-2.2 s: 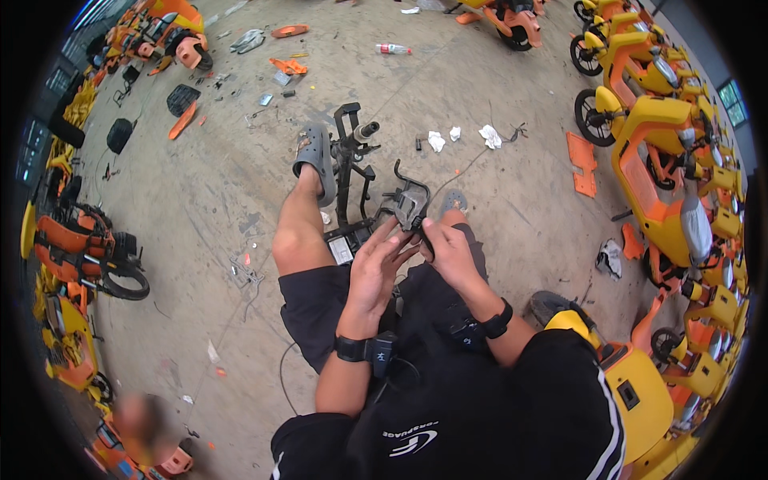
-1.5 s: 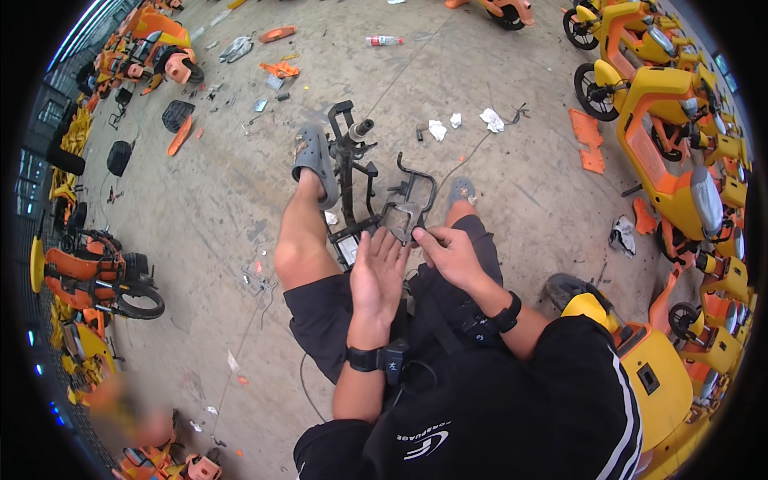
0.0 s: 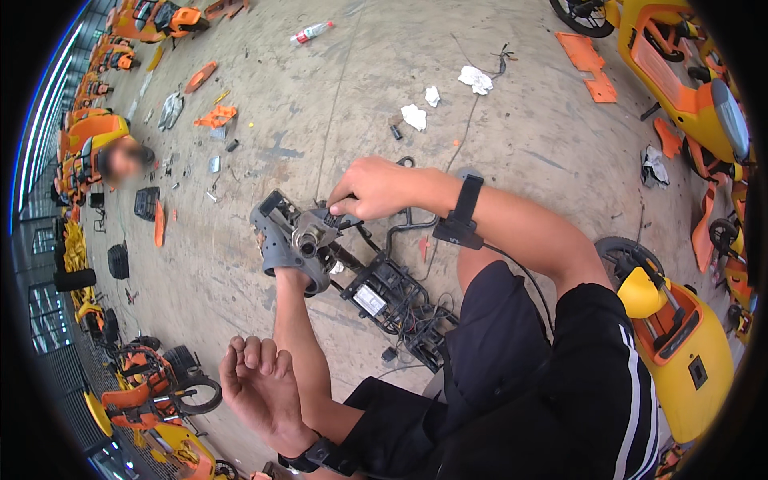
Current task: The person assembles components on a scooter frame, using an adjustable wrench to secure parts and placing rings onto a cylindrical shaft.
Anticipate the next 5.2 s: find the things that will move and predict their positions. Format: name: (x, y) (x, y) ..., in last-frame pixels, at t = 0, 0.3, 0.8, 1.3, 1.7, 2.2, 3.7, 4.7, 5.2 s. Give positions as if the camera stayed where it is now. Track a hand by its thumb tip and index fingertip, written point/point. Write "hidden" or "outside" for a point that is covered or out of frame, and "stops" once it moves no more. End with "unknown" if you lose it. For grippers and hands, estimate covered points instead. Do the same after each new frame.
adjustable wrench: (341, 220) (340, 211) (337, 212) (340, 215) (342, 209) (342, 188) (337, 192) (331, 175) (323, 187)
left hand: (225, 352)/(236, 346) (228, 351)/(239, 347) (241, 350)/(253, 345) (244, 350)/(256, 346) (244, 354)/(255, 350) (244, 356)/(260, 353) (244, 360)/(259, 358) (255, 356)/(270, 355) (266, 356)/(282, 353)
right hand: (339, 210)/(337, 208) (346, 214)/(341, 211) (343, 221)/(341, 215) (335, 228)/(335, 216) (335, 221)/(333, 213) (325, 209)/(326, 205) (324, 206)/(320, 204) (324, 201)/(317, 200) (317, 203)/(310, 208)

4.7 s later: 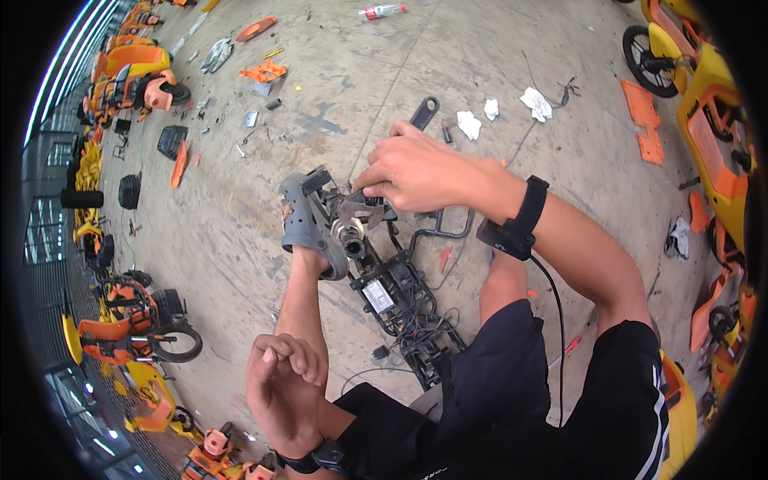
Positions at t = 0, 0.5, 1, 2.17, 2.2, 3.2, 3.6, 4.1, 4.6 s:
adjustable wrench: (390, 168) (378, 178) (396, 217) (383, 230) (387, 230) (418, 219) (436, 214) (432, 212) (426, 200)
left hand: (267, 348)/(284, 350) (278, 350)/(297, 349) (288, 349)/(306, 346) (293, 266)/(288, 243) (297, 269)/(292, 247) (364, 242)/(327, 226) (363, 233)/(322, 211) (295, 236)/(304, 233) (211, 308)/(224, 299)
right hand: (376, 194)/(368, 190) (368, 194)/(357, 196) (403, 218)/(395, 204) (389, 237)/(382, 218) (390, 240)/(384, 220) (399, 216)/(383, 206) (419, 214)/(401, 197) (412, 211)/(397, 195) (392, 219)/(386, 182)

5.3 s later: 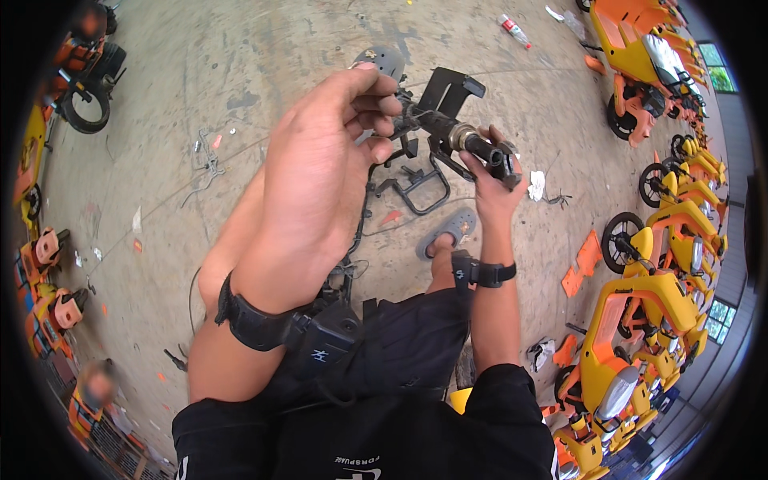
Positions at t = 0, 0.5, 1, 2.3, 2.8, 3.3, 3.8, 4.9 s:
adjustable wrench: (506, 168) (505, 178) (498, 190) (458, 198) (467, 182) (478, 166) (478, 205) (461, 199)
left hand: (362, 70)/(389, 87) (375, 76)/(403, 95) (362, 72)/(387, 91) (437, 107)/(407, 122) (435, 120)/(400, 132) (437, 123)/(399, 136) (432, 101)/(399, 124) (446, 108)/(411, 123)
right hand: (465, 154)/(488, 129) (482, 165)/(499, 139) (476, 184)/(492, 148) (448, 196)/(472, 155) (455, 180)/(474, 137) (464, 165)/(478, 125) (460, 197)/(482, 160) (453, 190)/(471, 155)

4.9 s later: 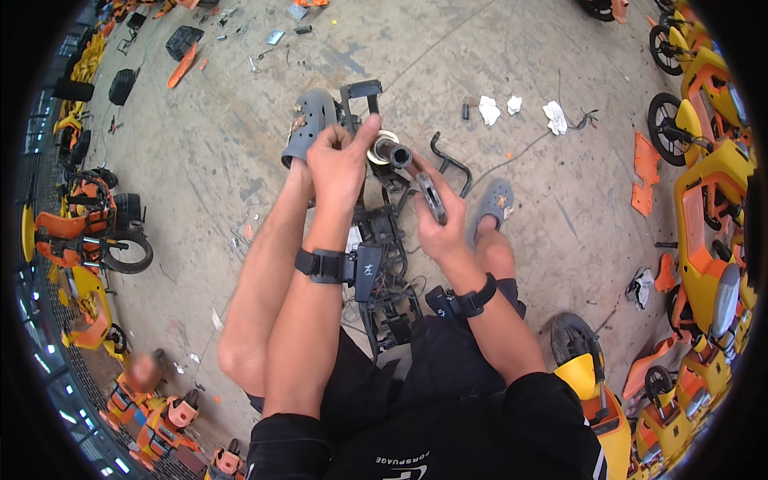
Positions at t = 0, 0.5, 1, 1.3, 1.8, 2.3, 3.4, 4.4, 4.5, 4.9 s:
adjustable wrench: (432, 199) (432, 180) (430, 189) (441, 164) (438, 164) (460, 169) (440, 191) (436, 178) (438, 180) (475, 180)
left hand: (370, 120)/(347, 156) (371, 139)/(345, 170) (381, 129)/(347, 158) (372, 144)/(357, 177) (376, 140)/(354, 172) (365, 148)/(349, 185) (375, 132)/(351, 167) (375, 145)/(358, 179) (376, 141)/(359, 174) (310, 139)/(331, 166)
right hand: (422, 194)/(416, 151) (416, 179)/(406, 133) (412, 191)/(413, 141) (421, 171)/(415, 124) (415, 165)/(409, 126) (439, 168)/(433, 135) (425, 184)/(421, 149) (418, 174)/(409, 137) (420, 176)/(414, 138) (448, 173)/(447, 143)

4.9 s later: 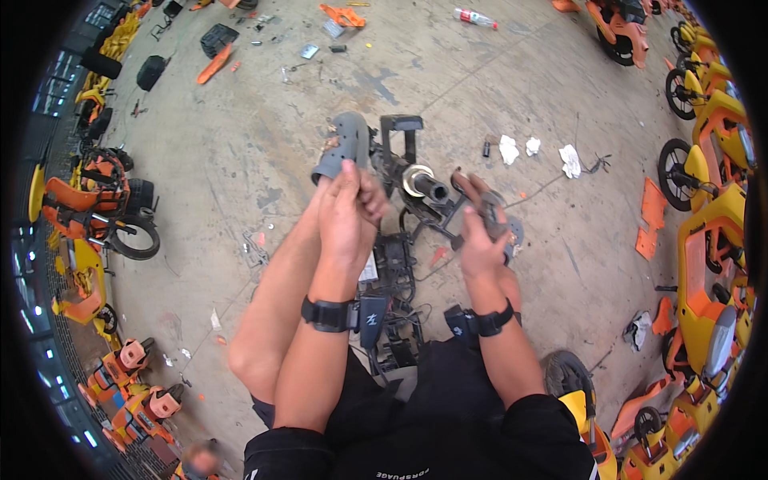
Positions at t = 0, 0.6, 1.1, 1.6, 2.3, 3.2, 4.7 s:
adjustable wrench: (491, 218) (517, 301) (537, 383) (528, 387) (502, 357) (493, 215) (472, 207)
left hand: (346, 164)/(362, 192) (331, 248)/(347, 269) (310, 259)/(316, 267) (361, 252)/(364, 242) (402, 253)/(405, 243) (393, 179)/(385, 184) (424, 179)/(406, 180)
right hand: (468, 210)/(468, 182) (514, 286)/(521, 249) (527, 376)/(535, 344) (510, 382)/(515, 352) (489, 348)/(492, 320) (492, 186)/(485, 168) (459, 188)/(456, 160)

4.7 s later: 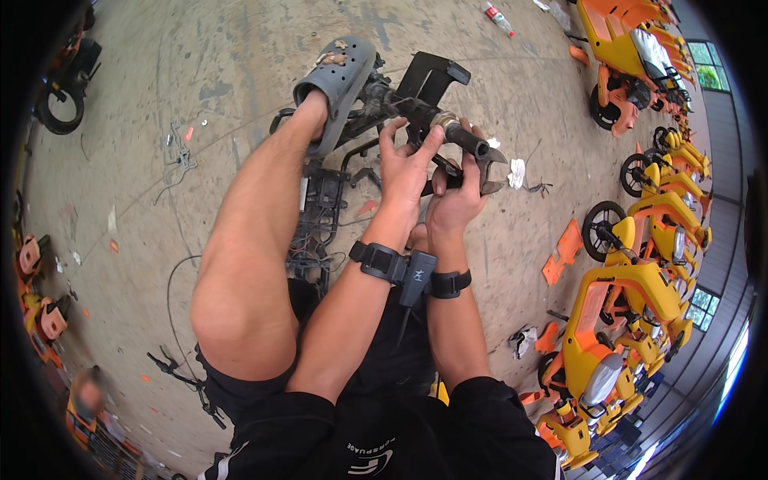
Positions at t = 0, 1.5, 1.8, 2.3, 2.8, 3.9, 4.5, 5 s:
adjustable wrench: (473, 175) (472, 136) (481, 134) (479, 145) (490, 116) (464, 140) (473, 146) (474, 168)
left hand: (440, 130)/(406, 122) (415, 180)/(376, 135) (408, 174)/(374, 138) (406, 179)/(373, 143) (407, 177)/(381, 145) (435, 177)/(383, 111) (433, 178)/(398, 111) (422, 139)/(418, 123)
right hand: (472, 153)/(474, 128) (462, 150)/(453, 108) (471, 143)/(461, 106) (472, 154)/(464, 109) (480, 128)/(453, 94) (459, 155)/(447, 114) (462, 158)/(459, 118) (445, 166)/(443, 126)

